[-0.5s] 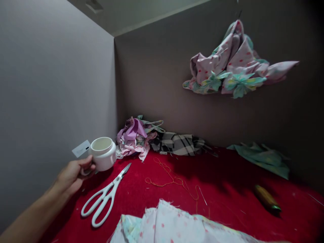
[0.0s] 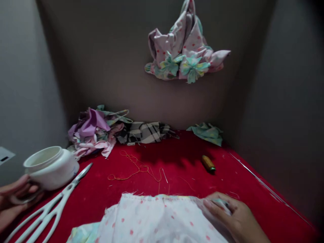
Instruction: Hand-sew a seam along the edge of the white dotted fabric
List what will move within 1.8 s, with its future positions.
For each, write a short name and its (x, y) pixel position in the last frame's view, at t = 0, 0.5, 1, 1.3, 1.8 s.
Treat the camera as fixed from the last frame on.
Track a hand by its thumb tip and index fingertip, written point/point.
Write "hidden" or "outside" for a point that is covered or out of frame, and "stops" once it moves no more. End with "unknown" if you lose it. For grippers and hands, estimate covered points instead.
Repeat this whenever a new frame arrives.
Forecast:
white ceramic mug: (39, 167) (52, 170) stops
sewing needle with orange thread: (165, 175) (165, 175) (167, 176) (181, 160) hidden
right hand: (203, 200)/(205, 212) (205, 200)/(202, 206) (206, 201)/(204, 208) (206, 200)/(207, 207) (209, 198)/(212, 206)

